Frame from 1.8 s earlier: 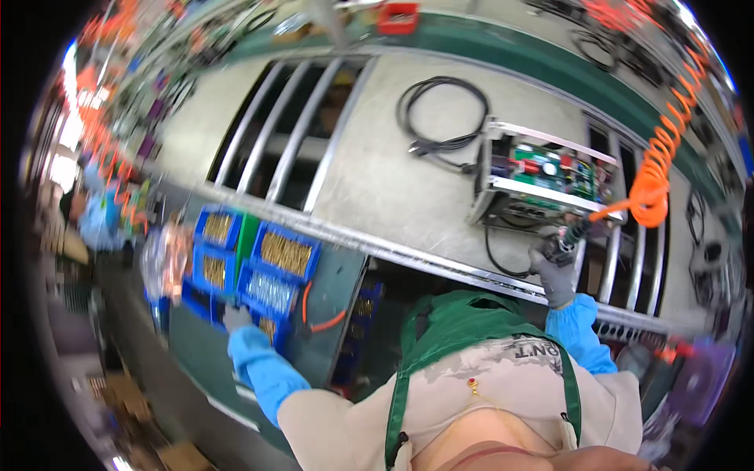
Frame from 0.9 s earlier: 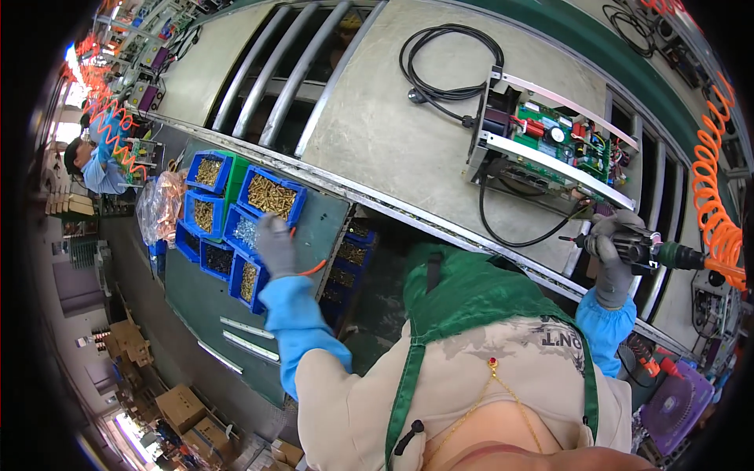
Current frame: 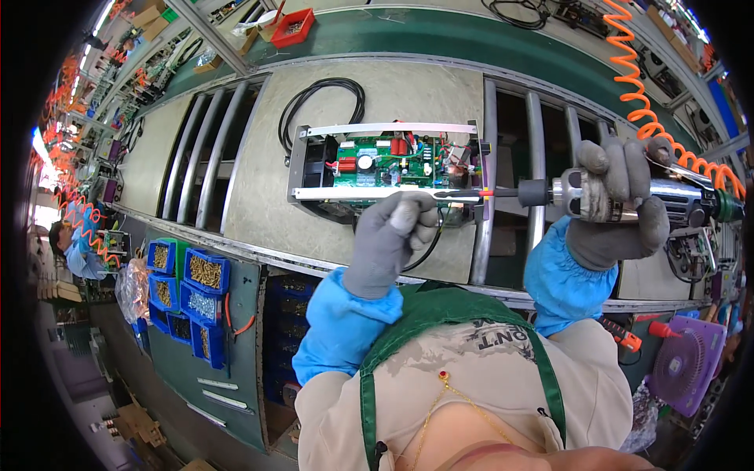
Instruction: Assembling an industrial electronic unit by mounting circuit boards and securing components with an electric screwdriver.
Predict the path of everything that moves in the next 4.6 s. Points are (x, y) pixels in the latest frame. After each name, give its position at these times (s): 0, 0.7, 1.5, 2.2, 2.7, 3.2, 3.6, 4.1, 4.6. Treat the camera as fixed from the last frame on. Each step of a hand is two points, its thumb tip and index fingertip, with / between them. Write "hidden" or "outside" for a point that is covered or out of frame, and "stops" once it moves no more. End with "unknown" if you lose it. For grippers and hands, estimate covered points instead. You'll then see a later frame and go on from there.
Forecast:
pneumatic screwdriver with orange coiled hose: (630, 198) (628, 188) (650, 170) (628, 120) (603, 104) (568, 58) (554, 60) (583, 79) (569, 56)
left hand: (405, 206)/(425, 202) (443, 205)/(450, 193) (407, 141)/(406, 134) (453, 129)/(458, 122) (460, 137)/(461, 131) (462, 144)/(470, 126) (464, 146)/(484, 128) (465, 146)/(483, 127) (472, 140)/(479, 128)
right hand: (653, 214)/(667, 146) (639, 203)/(650, 147) (670, 177)/(675, 135) (612, 125)/(623, 65) (562, 102)/(570, 51) (499, 69)/(507, 32) (512, 69)/(501, 49) (551, 83)/(550, 33) (526, 54)/(528, 17)

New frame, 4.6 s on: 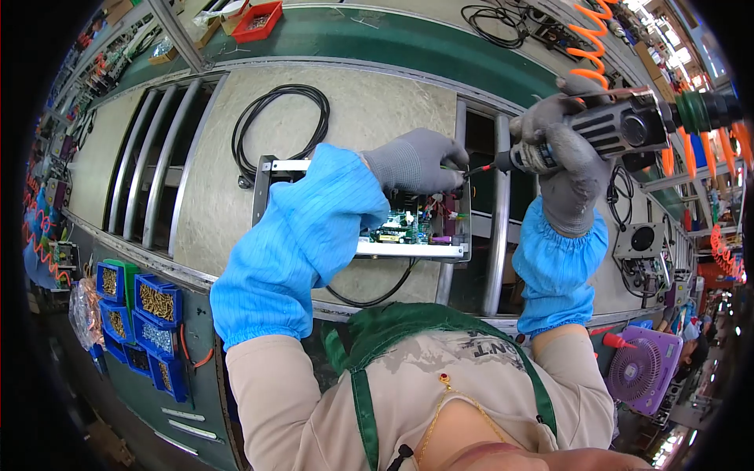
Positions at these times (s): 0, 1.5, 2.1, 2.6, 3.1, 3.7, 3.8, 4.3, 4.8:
pneumatic screwdriver with orange coiled hose: (595, 132) (563, 103) (605, 169) (638, 305) (631, 326) (632, 320) (639, 321) (636, 317) (634, 304)
left hand: (450, 179)/(458, 164) (235, 289)/(236, 283) (211, 305)/(206, 303) (239, 278)/(239, 263) (419, 284)/(436, 267) (424, 278)/(432, 262) (416, 273)/(417, 261) (417, 269)/(414, 264) (408, 260)/(399, 259)
right hand: (553, 122)/(558, 72) (543, 102)/(523, 57) (648, 172)/(631, 130) (663, 335)/(705, 254) (642, 337)/(678, 260) (646, 331)/(674, 263) (650, 334)/(675, 274) (635, 322)/(659, 264) (629, 312)/(647, 255)

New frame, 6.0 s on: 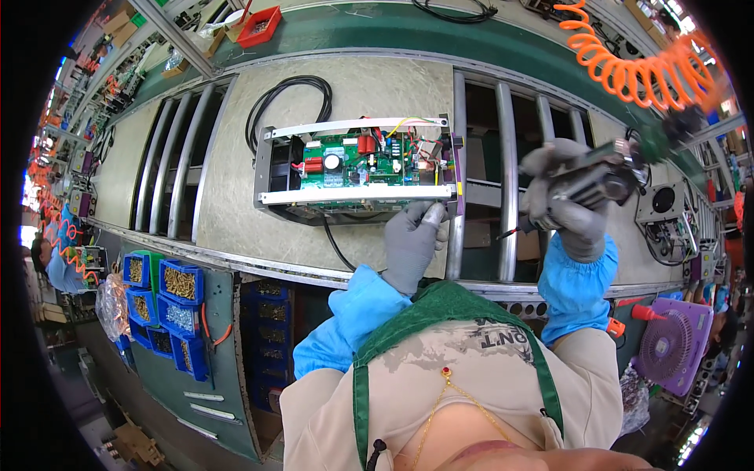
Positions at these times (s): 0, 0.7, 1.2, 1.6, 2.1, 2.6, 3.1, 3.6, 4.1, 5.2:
pneumatic screwdriver with orange coiled hose: (589, 183) (447, 192) (485, 159) (633, 214) (635, 205) (609, 182) (590, 173) (584, 164) (592, 173) (542, 257)
left hand: (438, 207)/(443, 213) (432, 213)/(434, 213) (448, 172)/(441, 161) (442, 153)/(457, 143) (437, 184)/(454, 173) (440, 184)/(453, 177) (430, 210)/(459, 175) (427, 203)/(463, 167) (429, 206)/(459, 175) (433, 209)/(460, 176)
right hand: (559, 207)/(547, 137) (461, 225)/(435, 184) (478, 206)/(469, 161) (600, 226)/(612, 150) (614, 208)/(650, 102) (564, 178)/(589, 90) (513, 174)/(547, 90) (492, 175)/(527, 91) (512, 180)/(549, 100) (480, 295)/(475, 244)

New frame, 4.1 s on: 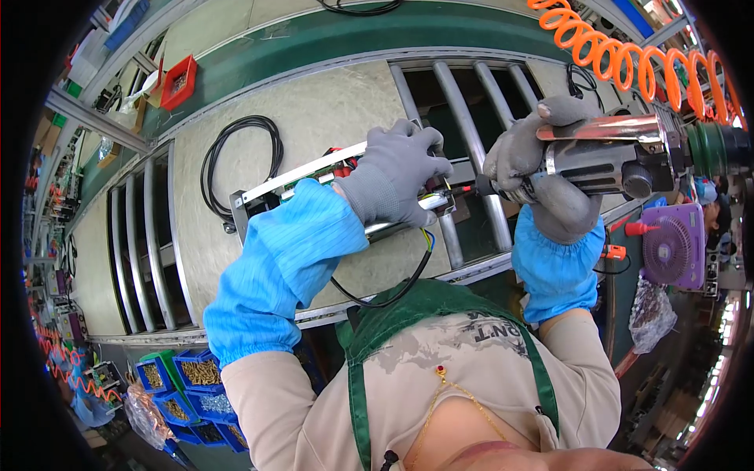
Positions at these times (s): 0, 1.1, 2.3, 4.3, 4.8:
pneumatic screwdriver with orange coiled hose: (595, 162) (584, 261) (558, 174) (562, 147) (548, 123)
left hand: (424, 215)/(441, 174) (428, 216)/(442, 175) (433, 213)/(444, 171) (430, 185)/(436, 175) (391, 238)/(387, 215)
right hand: (522, 184)/(540, 98) (536, 302)/(526, 267) (472, 205)/(479, 151) (484, 189)/(492, 121) (488, 163)/(479, 71)

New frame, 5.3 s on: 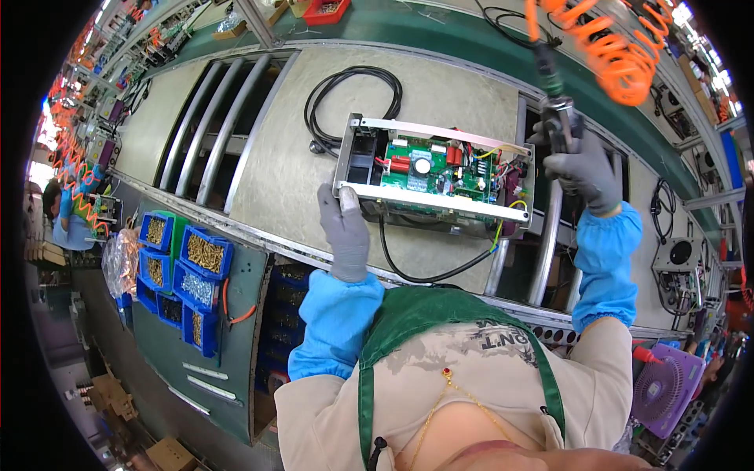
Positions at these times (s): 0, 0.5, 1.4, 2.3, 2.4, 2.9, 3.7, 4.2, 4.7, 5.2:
pneumatic screwdriver with orange coiled hose: (563, 127) (550, 216) (548, 122) (540, 58) (545, 63) (586, 79) (559, 53) (522, 43) (555, 59) (518, 45)
open-frame electronic unit with power cord: (434, 174) (415, 181) (406, 182) stops
left hand: (345, 191)/(340, 179) (332, 119)/(337, 113) (257, 266)/(252, 263) (363, 140)/(377, 123) (368, 138)/(381, 125) (399, 117)/(414, 111) (403, 111)/(396, 94) (428, 124)/(397, 97) (424, 115)/(391, 102) (421, 111)/(394, 106)
right hand: (557, 167)/(543, 134) (532, 251)/(521, 208) (524, 133)/(525, 93) (570, 65)/outside (573, 68)/outside (612, 82)/(606, 27) (564, 50)/(571, 9) (497, 42)/outside (533, 53)/(558, 17) (476, 40)/(495, 5)

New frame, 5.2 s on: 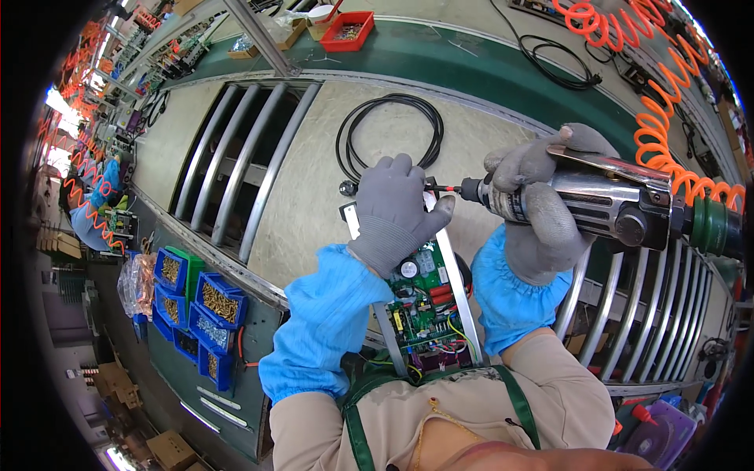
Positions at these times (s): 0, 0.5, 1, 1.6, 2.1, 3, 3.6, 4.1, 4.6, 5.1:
pneumatic screwdriver with orange coiled hose: (583, 200) (533, 140) (454, 80) (507, 104) (448, 54) (462, 63) (479, 68) (503, 86) (486, 232) (457, 259)
left hand: (446, 203)/(416, 191) (449, 198)/(424, 189) (453, 197)/(428, 180) (449, 198)/(422, 186) (452, 199)/(422, 184) (407, 228)/(389, 193) (304, 314)/(300, 305) (267, 316)/(262, 315) (324, 260)/(354, 247) (343, 265)/(363, 253)
right hand: (529, 187)/(564, 112) (440, 164)/(460, 95) (386, 146)/(382, 85) (427, 123)/(442, 79) (391, 110)/(394, 78) (405, 98)/(405, 70) (443, 79)/(432, 43) (463, 69)/(455, 14) (543, 246)/(498, 43) (509, 278)/(471, 101)

